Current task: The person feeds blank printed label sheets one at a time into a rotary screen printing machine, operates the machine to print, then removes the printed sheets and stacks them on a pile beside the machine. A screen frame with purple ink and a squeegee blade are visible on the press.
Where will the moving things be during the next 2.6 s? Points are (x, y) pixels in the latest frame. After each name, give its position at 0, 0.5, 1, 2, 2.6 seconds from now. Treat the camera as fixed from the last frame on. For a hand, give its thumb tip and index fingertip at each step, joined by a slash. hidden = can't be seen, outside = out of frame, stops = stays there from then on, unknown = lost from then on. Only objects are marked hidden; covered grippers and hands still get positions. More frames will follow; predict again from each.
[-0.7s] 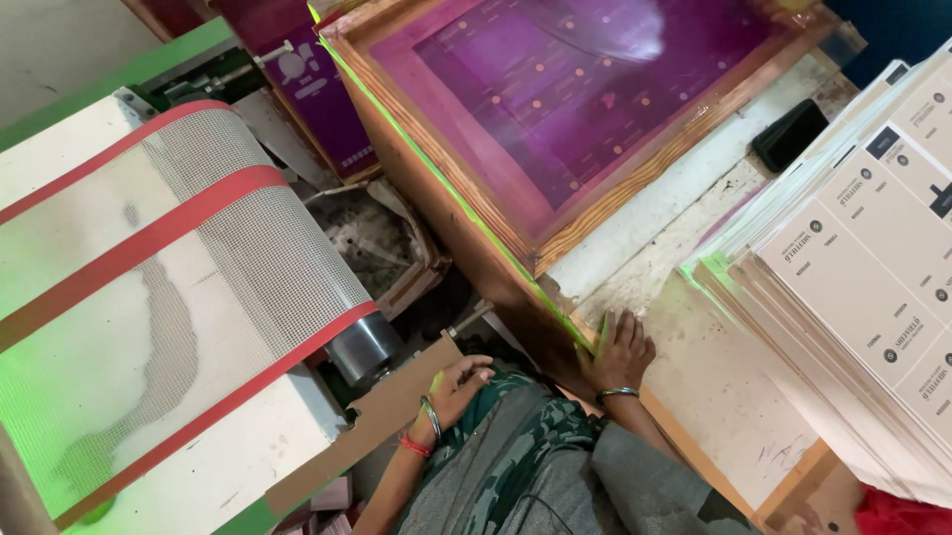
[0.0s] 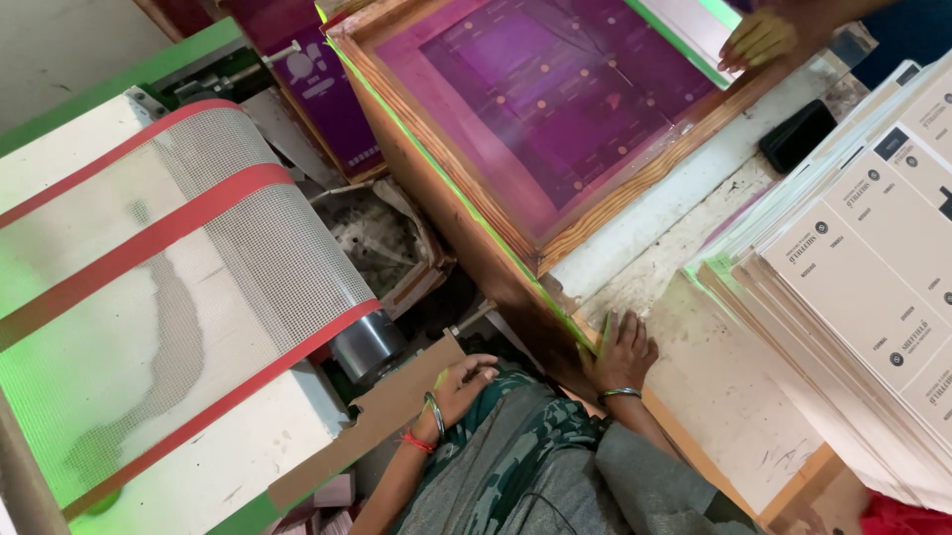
printed label sheet: hidden hidden (640, 95) (571, 77) (481, 202)
left hand: (489, 372)/(494, 361) (497, 369)/(501, 357) (488, 369)/(489, 356) (466, 340)/(458, 321) (390, 367)/(385, 349)
right hand: (581, 346)/(614, 312) (585, 347)/(616, 312) (619, 255)/(611, 260) (496, 216)/(502, 225) (576, 279)/(567, 273)

